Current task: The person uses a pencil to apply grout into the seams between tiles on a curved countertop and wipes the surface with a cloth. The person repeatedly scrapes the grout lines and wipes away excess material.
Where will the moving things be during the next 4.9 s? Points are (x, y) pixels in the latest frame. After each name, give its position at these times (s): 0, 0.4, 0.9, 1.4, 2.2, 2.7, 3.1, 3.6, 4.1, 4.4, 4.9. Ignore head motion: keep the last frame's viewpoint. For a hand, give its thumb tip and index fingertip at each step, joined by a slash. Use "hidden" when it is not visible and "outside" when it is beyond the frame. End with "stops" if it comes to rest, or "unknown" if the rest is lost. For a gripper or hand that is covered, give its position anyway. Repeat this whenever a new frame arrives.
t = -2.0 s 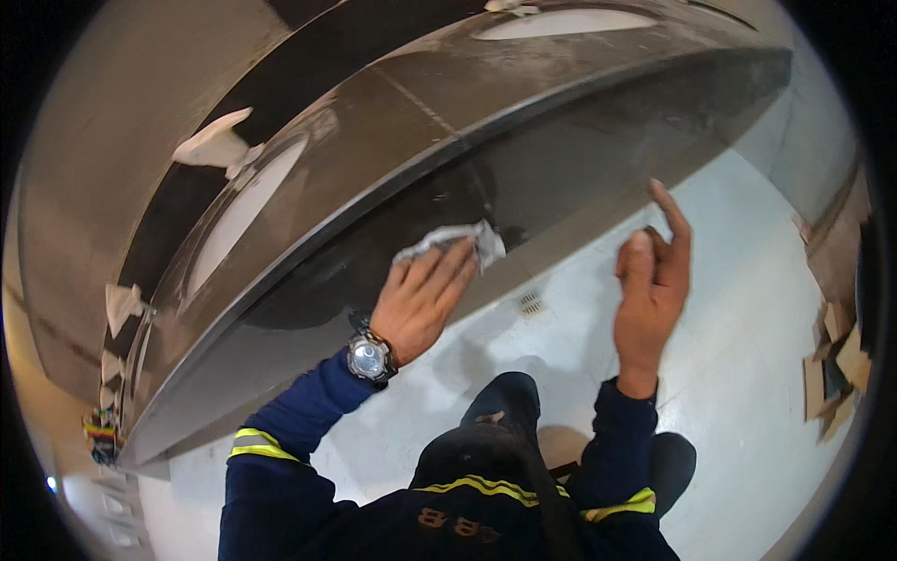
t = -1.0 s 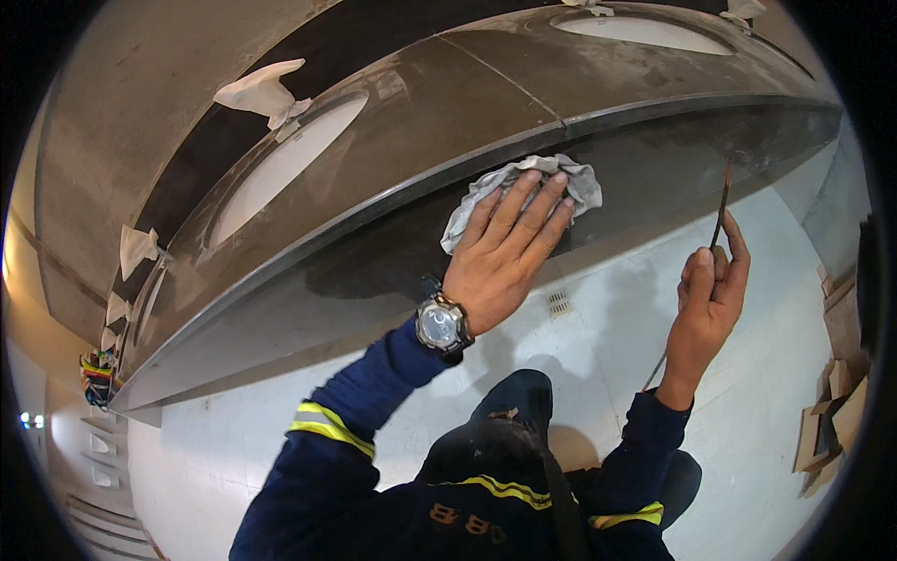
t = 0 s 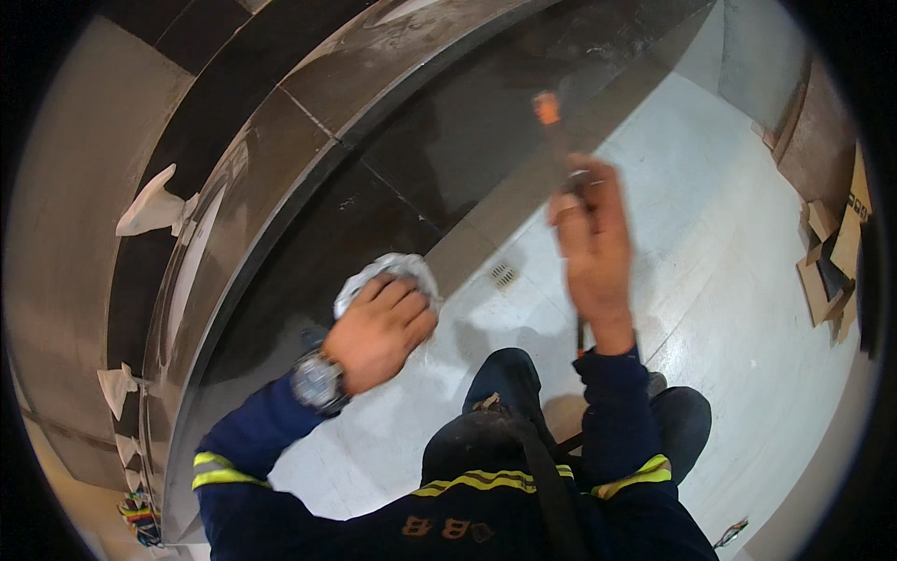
white cloth rag: (388, 283) (209, 144) (239, 174) (239, 173) (243, 171) (243, 170) (247, 169) (251, 167) (265, 161) stops
hacksaw blade with orange ends: (575, 203) (476, 296) (464, 291) (460, 291) (460, 290) (458, 288) (459, 287) (460, 284) (444, 228) (433, 201) (428, 201)
left hand: (416, 333)/(422, 316) (172, 188)/(191, 154) (207, 205)/(228, 177) (207, 206)/(226, 178) (210, 204)/(229, 177) (212, 205)/(229, 176) (213, 204)/(231, 176) (219, 201)/(239, 166) (233, 197)/(248, 166) stops
right hand: (566, 199)/(564, 157) (460, 290)/(445, 250) (449, 287)/(437, 248) (440, 288)/(435, 245) (442, 280)/(434, 242) (442, 281)/(434, 243) (439, 280)/(432, 240) (436, 277)/(433, 235) (419, 216)/(408, 175) (402, 184)/(414, 179) (391, 177)/(415, 186)

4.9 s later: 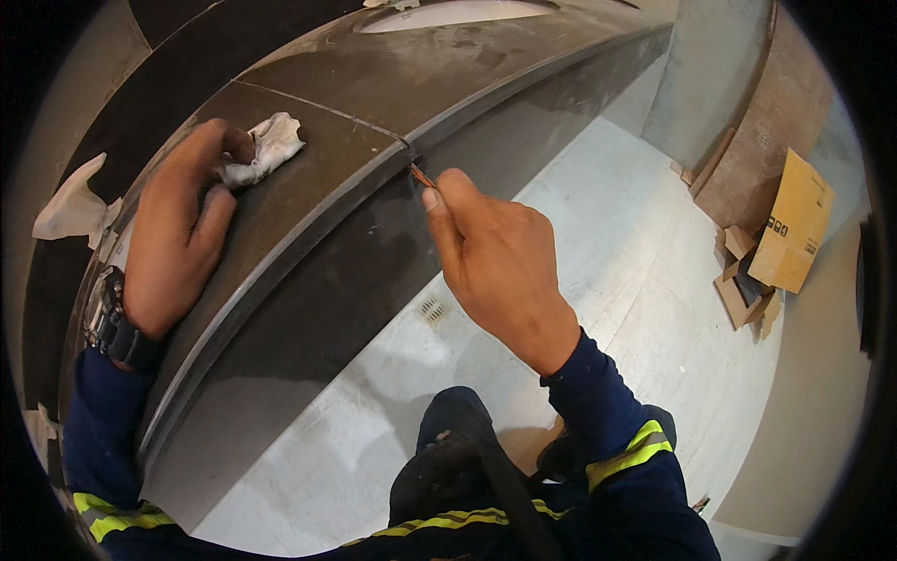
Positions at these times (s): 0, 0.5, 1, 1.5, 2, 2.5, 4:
hacksaw blade with orange ends: (467, 231) (462, 285) (501, 364) (478, 223) (480, 226) (481, 222) (493, 383)
left hand: (214, 191)/(237, 148) (208, 193)/(231, 149) (227, 188)/(243, 133) (213, 190)/(235, 143) (206, 194)/(231, 114) (205, 192)/(230, 117) (202, 192)/(221, 117)
right hand: (428, 199)/(451, 213) (438, 250)/(451, 255) (477, 332)/(484, 332) (443, 194)/(467, 213) (448, 213)/(469, 221) (448, 204)/(471, 215) (472, 367)/(477, 362)

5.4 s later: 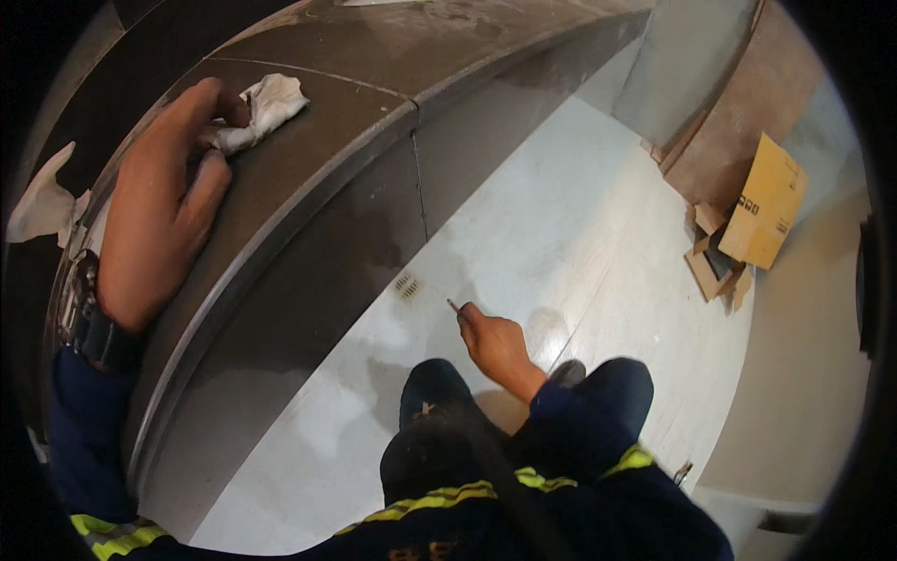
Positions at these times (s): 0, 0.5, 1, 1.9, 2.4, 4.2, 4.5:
white cloth rag: (264, 112) (243, 103) (241, 101) (232, 117) (237, 117) (244, 120) (243, 113)
hacksaw blade with orange ends: (479, 334) (457, 261) (468, 288) (446, 280) (440, 245) (459, 196) (444, 183)
left hand: (196, 147)/(218, 77) (184, 148)/(213, 72) (180, 142)/(209, 63) (174, 168)/(206, 106) (178, 170)/(211, 109) (191, 173)/(220, 124) (190, 166)/(220, 117)
right hand: (462, 319)/(466, 317) (432, 236)/(437, 233) (450, 264)/(448, 257) (410, 259)/(416, 230) (403, 222)/(404, 195) (434, 161)/(437, 163) (414, 150)/(423, 155)

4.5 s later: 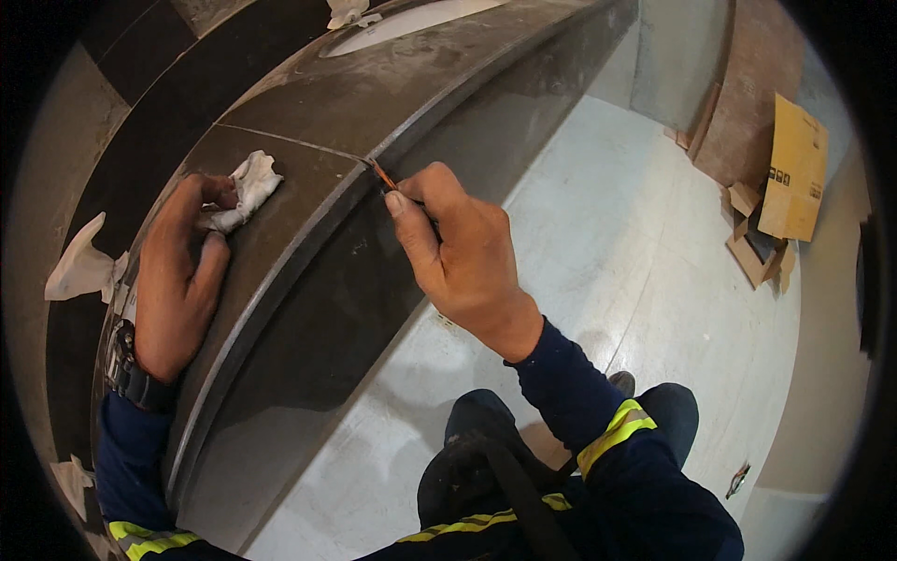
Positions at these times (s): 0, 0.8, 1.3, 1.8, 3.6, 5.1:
white cloth rag: (247, 191) hidden hidden hidden (209, 228) (209, 228)
hacksaw blade with orange ends: (432, 229) (422, 213) (457, 264) (434, 222) (423, 207) (439, 190)
left hand: (210, 242)/(228, 198) (321, 173)/(351, 121) (375, 160)/(376, 139) (361, 163)/(364, 150) (264, 152)/(285, 130) (236, 65)/(249, 24)
right hand: (397, 202)/(408, 206) (388, 176)/(412, 187) (487, 312)/(477, 268) (453, 267)/(446, 216) (515, 286)/(447, 198) (524, 259)/(460, 188)

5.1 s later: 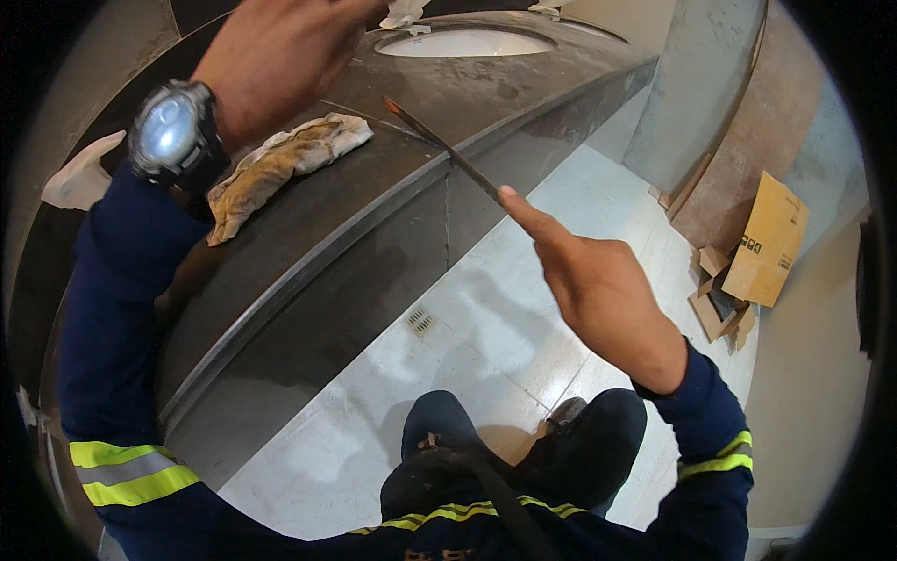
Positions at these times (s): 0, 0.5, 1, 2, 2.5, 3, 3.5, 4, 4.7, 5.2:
white cloth rag: (280, 163) (280, 163) (280, 163) (409, 109) (506, 148) (460, 167) (342, 287) (430, 222) (400, 251) (383, 280)
hacksaw blade with orange ends: (491, 189) (480, 225) (470, 204) (602, 262) (602, 263) (590, 263) (574, 263) (568, 248) (566, 248) (560, 252)
left hand: (355, 28)/outside outside outside (398, 135)/(376, 109) (397, 173)/(461, 147) (375, 208)/(425, 186) (329, 344)/(372, 298) (412, 270)/(462, 223) (370, 309)/(416, 253) (365, 327)/(398, 272)
right hand: (543, 258)/(511, 191) (502, 287)/(492, 225) (486, 263)/(482, 206) (605, 303)/(610, 261) (604, 313)/(611, 266) (592, 315)/(604, 264) (579, 317)/(590, 266) (572, 307)/(580, 256) (575, 302)/(576, 253) (573, 308)/(572, 258)

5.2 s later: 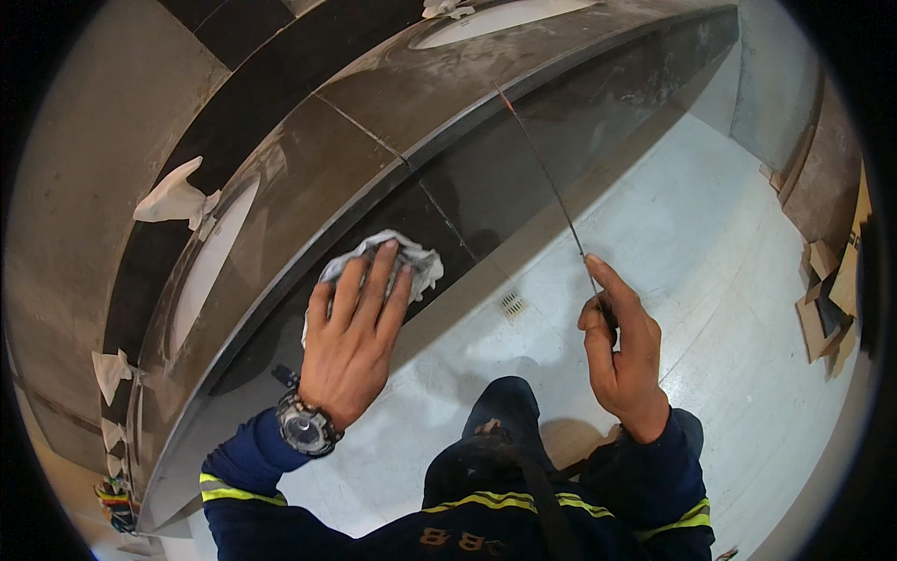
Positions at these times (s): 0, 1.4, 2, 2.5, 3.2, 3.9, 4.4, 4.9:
white cloth rag: (376, 276) (419, 230) (439, 210) (561, 116) (622, 85) (556, 207) (491, 241) (672, 194)
hacksaw blade with orange ends: (579, 248) (598, 246) (587, 238) (644, 207) (694, 200) (538, 172) (451, 181) (374, 123)
left hand: (378, 314)/(406, 267) (419, 270)/(432, 216) (432, 251)/(461, 199) (567, 144)/(586, 104) (625, 100)/(635, 72) (530, 220)/(576, 161) (485, 170)/(517, 188) (377, 72)/(462, 117)
right hand: (597, 316)/(588, 257) (609, 317)/(612, 258) (600, 307)/(599, 248) (637, 281)/(655, 217) (684, 271)/(703, 212) (572, 283)/(587, 210) (534, 214)/(542, 181) (666, 179)/(666, 169)

